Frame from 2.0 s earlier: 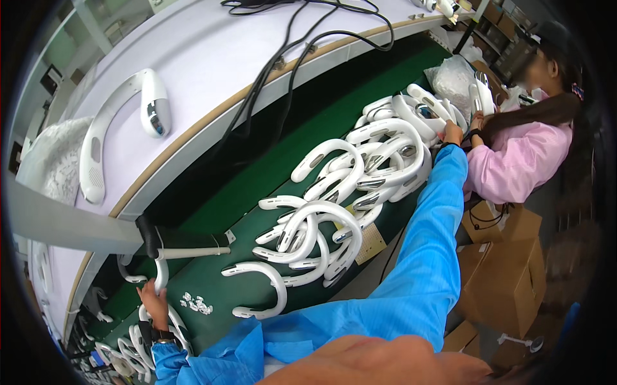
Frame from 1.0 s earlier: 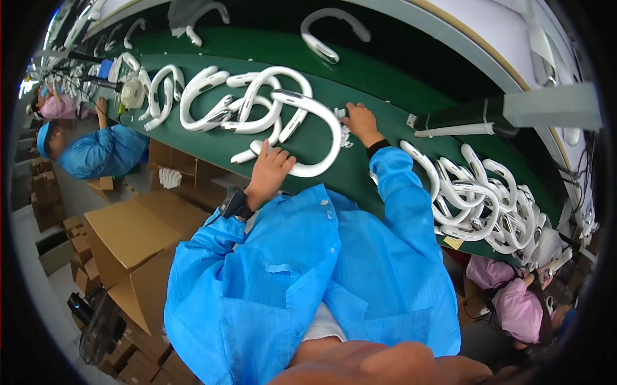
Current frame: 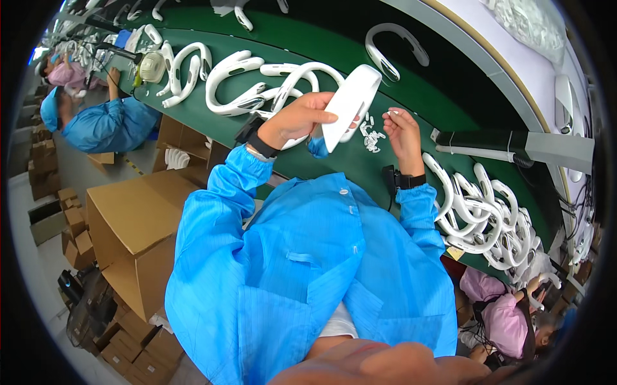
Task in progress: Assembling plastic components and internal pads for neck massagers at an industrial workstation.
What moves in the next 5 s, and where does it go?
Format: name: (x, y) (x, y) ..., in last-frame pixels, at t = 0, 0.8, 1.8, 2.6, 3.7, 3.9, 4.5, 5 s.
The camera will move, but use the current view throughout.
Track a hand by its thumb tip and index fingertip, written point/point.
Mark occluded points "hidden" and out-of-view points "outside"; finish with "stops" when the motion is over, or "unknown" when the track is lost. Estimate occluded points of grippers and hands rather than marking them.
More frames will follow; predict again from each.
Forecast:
white neck massager: (351, 104) (375, 119) (358, 173) (357, 180) (361, 184) (371, 180) (507, 248) (514, 252)
left hand: (338, 122)/(355, 107) (339, 138)/(346, 121) (353, 132)/(361, 112) (352, 142)/(361, 129) (360, 151)/(365, 130) (371, 153)/(380, 140) (452, 189)/(454, 180) (390, 72)/(397, 66)
right hand: (393, 116)/(391, 111) (401, 108)/(389, 97) (370, 142)/(365, 129) (357, 154)/(361, 146) (369, 149)/(372, 137) (374, 173)/(368, 169) (494, 259)/(492, 253) (518, 268)/(513, 269)

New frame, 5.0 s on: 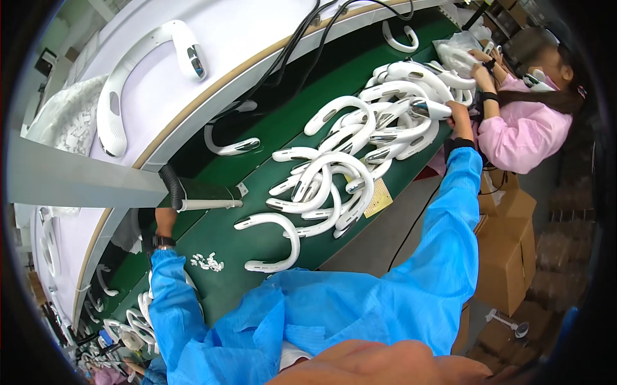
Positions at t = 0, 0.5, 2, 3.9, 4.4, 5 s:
white neck massager: (214, 140) (233, 136) (208, 290) (216, 288) (184, 281) (243, 267)
white foam wrapping sheet: (129, 234) (129, 234) (158, 204) hidden (347, 259) (422, 328)
left hand: (176, 210)/(173, 200) (214, 159)/(224, 140) (223, 332)/(217, 322) (216, 332)/(220, 327) (218, 313)/(215, 303) (261, 308)/(256, 301)
right hand: (449, 104)/(448, 111) (452, 97)/(451, 103) (156, 195)/(152, 188) (56, 264)/(49, 260) (381, 305)/(401, 311) (411, 333)/(416, 333)

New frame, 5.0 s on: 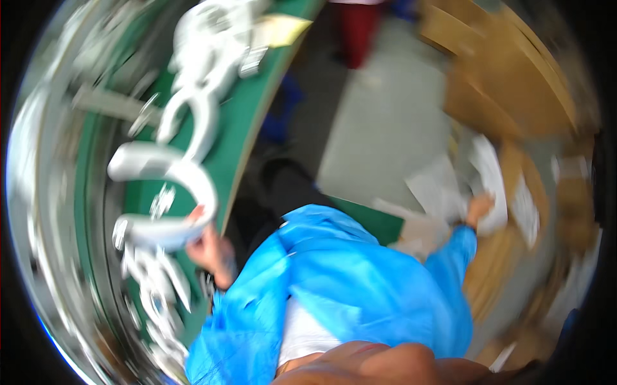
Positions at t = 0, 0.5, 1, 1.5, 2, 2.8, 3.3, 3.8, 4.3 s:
white neck massager: (183, 188) (165, 234) (145, 263) (162, 254) (189, 227) (186, 227) (186, 228) (188, 221) (193, 222)
left hand: (208, 220)/(196, 212) (209, 256)/(193, 257) (175, 257)/(166, 255) (198, 258)/(189, 250) (198, 252)/(188, 262) (215, 246)/(194, 257) (219, 247)/(194, 256) (229, 248)/(204, 255) (226, 256)/(213, 255)
right hand: (480, 196)/(486, 193) (172, 191)/(162, 192) (170, 204)/(171, 205) (157, 200)/(159, 201) (175, 190)/(173, 191) (204, 228)/(201, 226) (203, 226)/(198, 225) (206, 224)/(206, 220) (210, 228)/(201, 211)

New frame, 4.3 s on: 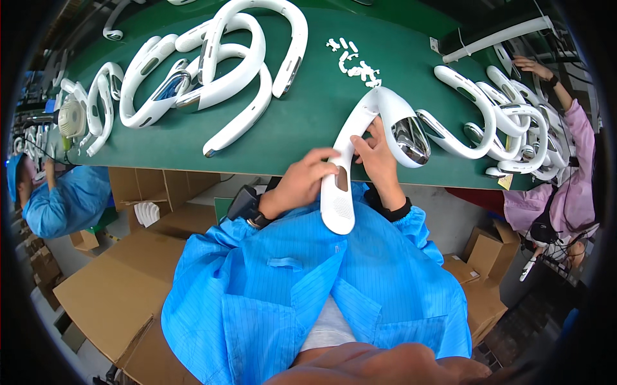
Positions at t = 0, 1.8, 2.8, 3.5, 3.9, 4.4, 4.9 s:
white neck massager: (362, 125) outside outside outside outside hidden hidden
white neck massager: outside outside outside (312, 165) (284, 160) (271, 137) (301, 112)
white neck massager: (112, 9) (112, 9) hidden outside (105, 79) (113, 79) (113, 79)
left hand: (332, 181)/(335, 170) outside outside (298, 216)/(300, 182) (296, 205)/(283, 169) (267, 186)/(248, 162) (291, 166)/(271, 147)
right hand: (355, 145)/(366, 124) outside outside outside (132, 87)/(125, 79) outside (353, 43)/(353, 42)

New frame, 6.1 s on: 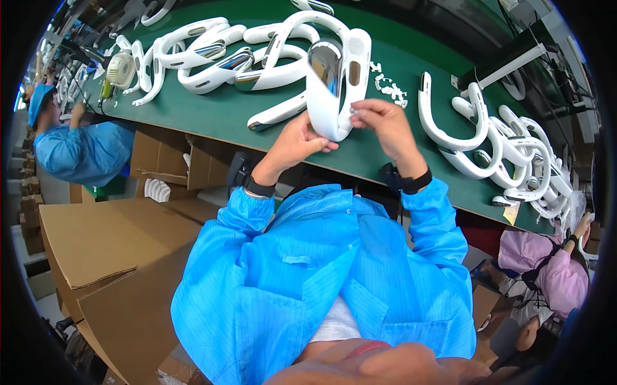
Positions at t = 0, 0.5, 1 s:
white neck massager: (335, 91) (343, 125) (347, 134)
left hand: (327, 144)/(332, 120) (335, 180)/(333, 153) (324, 166)/(332, 162)
right hand: (361, 112)/(354, 106) (346, 147)/(348, 134) (347, 162)/(344, 151)

